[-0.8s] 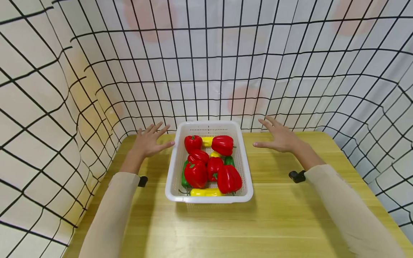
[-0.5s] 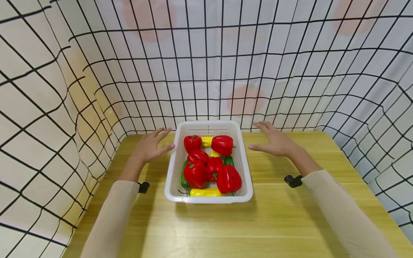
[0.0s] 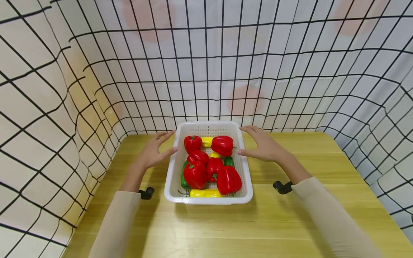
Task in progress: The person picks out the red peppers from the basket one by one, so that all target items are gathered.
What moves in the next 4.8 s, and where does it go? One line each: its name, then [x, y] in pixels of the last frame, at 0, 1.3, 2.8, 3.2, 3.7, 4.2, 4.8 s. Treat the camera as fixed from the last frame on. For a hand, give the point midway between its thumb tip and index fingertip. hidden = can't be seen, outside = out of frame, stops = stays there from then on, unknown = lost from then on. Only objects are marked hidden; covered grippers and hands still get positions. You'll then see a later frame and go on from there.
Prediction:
red bell pepper: [223, 145] [220, 144] [222, 144] [226, 142] [236, 137] [253, 131] [261, 139]
left hand: [179, 139] [180, 151] stops
right hand: [241, 140] [222, 146] [223, 144] [226, 143] [236, 137] [255, 132] [264, 137]

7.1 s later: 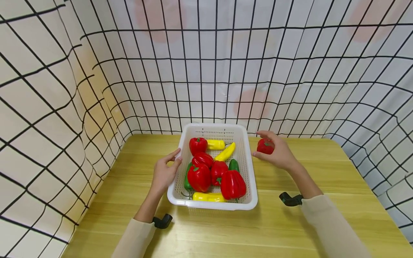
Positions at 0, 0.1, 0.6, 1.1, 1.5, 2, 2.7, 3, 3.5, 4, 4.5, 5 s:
red bell pepper: [199, 177] [199, 177] [199, 177] [199, 177] [199, 177] [199, 177] [200, 177] [201, 175] [204, 170] [214, 164] [231, 155] [253, 150]
right hand: [258, 143] [254, 145] [236, 159] [223, 167] [212, 168] [205, 170] [204, 174] [205, 170] [207, 168] [217, 162] [235, 154] [258, 149]

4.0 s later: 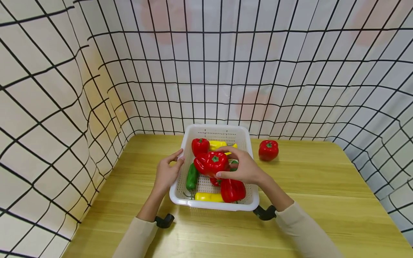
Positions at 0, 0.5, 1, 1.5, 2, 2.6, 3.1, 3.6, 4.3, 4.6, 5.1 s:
red bell pepper: [216, 164] [233, 156] [256, 151] [278, 147] [292, 147] [292, 150] [289, 151] stops
right hand: [219, 162] [237, 155] [260, 150] [282, 147] [297, 146] [298, 148] [294, 149] [295, 149] [299, 139] [290, 136] [272, 138]

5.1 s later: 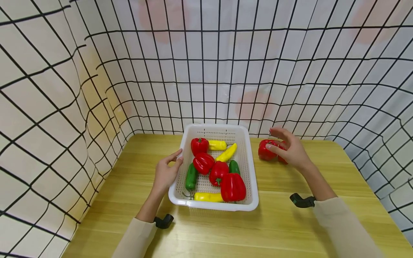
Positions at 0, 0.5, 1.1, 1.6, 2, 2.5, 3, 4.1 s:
red bell pepper: [233, 187] [233, 187] [233, 187] [233, 187] [233, 189] [228, 185] [226, 178] [243, 165]
right hand: [271, 138] [250, 149] [234, 172] [226, 182] [231, 191] [230, 183] [230, 177] [246, 165]

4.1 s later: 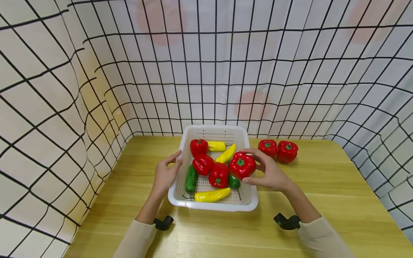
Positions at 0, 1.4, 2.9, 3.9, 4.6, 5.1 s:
red bell pepper: [242, 166] [272, 161] [270, 166] stops
right hand: [244, 165] [275, 159] [277, 159] [247, 148] [219, 159] [216, 171]

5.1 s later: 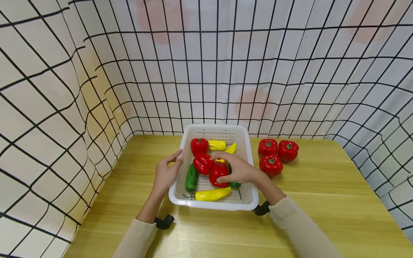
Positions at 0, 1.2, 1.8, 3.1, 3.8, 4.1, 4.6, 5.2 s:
red bell pepper: [219, 175] [215, 179] [216, 177] [243, 156] [284, 150] [296, 154] [298, 161] [295, 167]
right hand: [216, 170] [217, 179] [215, 177] [245, 152] [287, 147] [299, 149] [302, 155] [300, 161]

